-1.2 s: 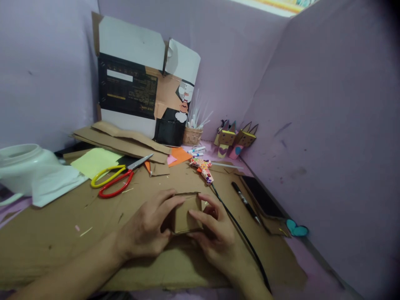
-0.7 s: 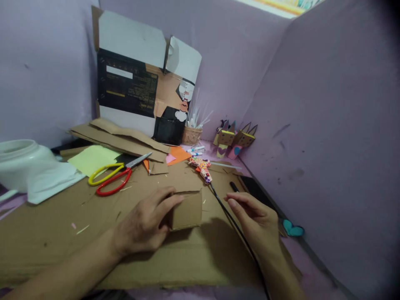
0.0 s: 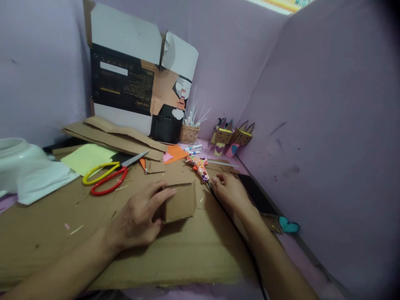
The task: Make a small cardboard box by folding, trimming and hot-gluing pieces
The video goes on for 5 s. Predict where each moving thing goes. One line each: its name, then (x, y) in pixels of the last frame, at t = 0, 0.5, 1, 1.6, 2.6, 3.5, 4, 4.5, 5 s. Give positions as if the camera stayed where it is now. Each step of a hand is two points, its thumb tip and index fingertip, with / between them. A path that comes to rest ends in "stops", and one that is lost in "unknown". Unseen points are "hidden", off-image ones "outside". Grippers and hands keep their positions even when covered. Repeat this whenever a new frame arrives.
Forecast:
small brown cardboard box: (179, 203) (176, 198) (177, 202) (174, 207) stops
colorful patterned hot glue gun: (198, 166) (202, 175) (209, 188) (196, 190) hidden (186, 235) (187, 232) (199, 230) (204, 228)

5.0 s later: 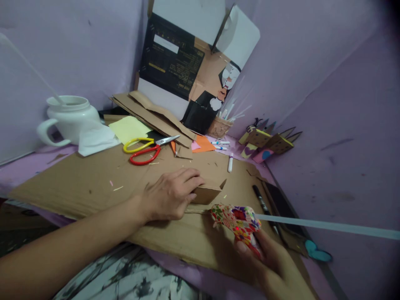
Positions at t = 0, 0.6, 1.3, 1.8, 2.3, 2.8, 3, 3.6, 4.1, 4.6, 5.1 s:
colorful patterned hot glue gun: (238, 223) (225, 222) (255, 167) (222, 167) stops
left hand: (192, 194)/(204, 185) (192, 194)/(204, 185) (193, 191)/(205, 182) (195, 189)/(205, 181) (197, 184)/(205, 180) (198, 187)/(205, 183) (199, 184)/(200, 177) (199, 184)/(197, 178) (194, 191)/(193, 180) (194, 194)/(187, 185) (187, 188)/(188, 172)
right hand: (235, 238)/(230, 231) (223, 239)/(220, 227) (248, 176)/(250, 177) (229, 166)/(227, 168) (221, 186)/(222, 186) (220, 191)/(220, 187) (219, 191)/(219, 185) (219, 192)/(213, 184) (215, 198)/(211, 188) stops

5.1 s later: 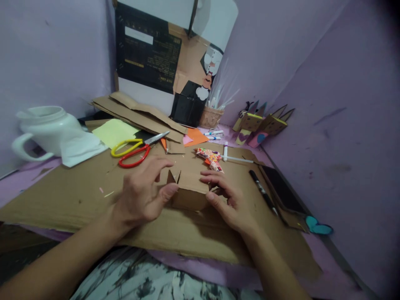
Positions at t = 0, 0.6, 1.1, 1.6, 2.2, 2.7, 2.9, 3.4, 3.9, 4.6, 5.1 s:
small brown cardboard box: (190, 191) (189, 191) (200, 179) (205, 175) (198, 187) stops
left hand: (174, 184)/(174, 168) (156, 196)/(171, 174) (158, 187)/(168, 157) (205, 189)/(196, 148) (200, 205)/(191, 161) (197, 196)/(193, 162) (199, 197)/(193, 163) (198, 200)/(193, 164) (199, 199)/(193, 164) (200, 201)/(193, 165) (197, 204)/(194, 169)
right hand: (206, 192)/(200, 182) (204, 195)/(199, 185) (221, 168)/(211, 167) (221, 156)/(205, 157) (213, 191)/(208, 170) (217, 186)/(217, 168) (221, 173)/(222, 171) (218, 175)/(215, 165) (195, 206)/(205, 171) (198, 197)/(206, 169) (198, 202)/(206, 170)

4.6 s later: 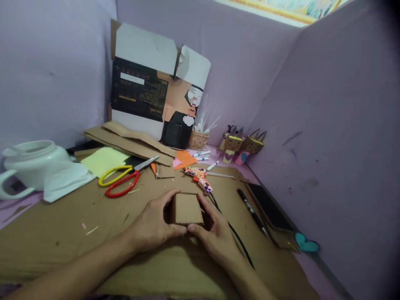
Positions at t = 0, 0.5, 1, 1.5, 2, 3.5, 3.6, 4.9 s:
left hand: (190, 229)/(182, 190) (187, 233)/(183, 194) (187, 231)/(184, 192) (186, 230)/(184, 194) (187, 230)/(183, 193) (184, 189)/(183, 186) (187, 195)/(186, 195) (188, 230)/(186, 187)
right hand: (187, 226)/(195, 194) (186, 231)/(195, 195) (191, 231)/(192, 195) (192, 235)/(194, 194) (192, 230)/(198, 195) (190, 233)/(197, 190) (188, 233)/(195, 190) (187, 226)/(198, 193)

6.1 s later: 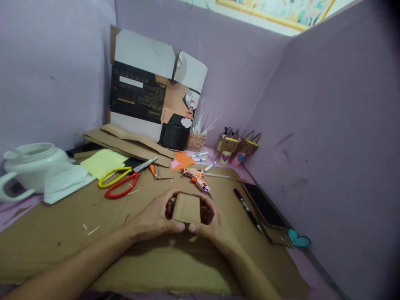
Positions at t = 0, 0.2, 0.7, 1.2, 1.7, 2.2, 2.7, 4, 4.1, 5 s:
small brown cardboard box: (187, 210) (186, 210) (186, 208) (194, 205) (191, 210) (190, 216) (192, 213) (191, 215) (191, 215) (188, 219)
left hand: (187, 229)/(187, 195) (185, 230)/(186, 196) (184, 221)/(184, 191) (182, 215)/(186, 193) (185, 226)/(185, 187) (181, 205)/(184, 191) (188, 220)/(188, 189) (186, 223)/(193, 197) (186, 223)/(193, 198) (185, 229)/(191, 193)
right hand: (188, 228)/(192, 197) (188, 228)/(192, 198) (192, 227)/(195, 190) (206, 216)/(201, 186) (186, 228)/(200, 185) (189, 221)/(196, 195) (185, 227)/(193, 198) (191, 223)/(193, 203) (191, 224)/(193, 204) (202, 213)/(208, 206)

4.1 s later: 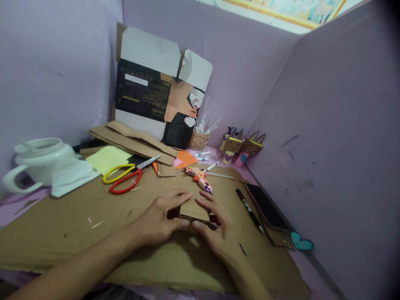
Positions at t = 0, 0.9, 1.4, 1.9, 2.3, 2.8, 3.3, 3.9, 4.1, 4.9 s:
small brown cardboard box: (193, 212) (190, 217) (189, 211) (193, 212) (193, 214) (192, 221) (193, 209) stops
left hand: (188, 221)/(195, 196) (187, 227)/(193, 191) (192, 221)/(193, 188) (193, 228)/(195, 192) (191, 228)/(197, 194) (186, 226)/(201, 198) (189, 215)/(189, 185) (186, 201)/(191, 189) (184, 199)/(189, 191) (183, 206)/(189, 195)
right hand: (194, 221)/(196, 202) (205, 211)/(211, 205) (208, 216)/(207, 208) (199, 223)/(199, 234) (198, 221)/(206, 237) (204, 238)/(202, 188) (186, 226)/(199, 189) (200, 208)/(198, 190) (200, 209)/(196, 192) (198, 211)/(196, 195)

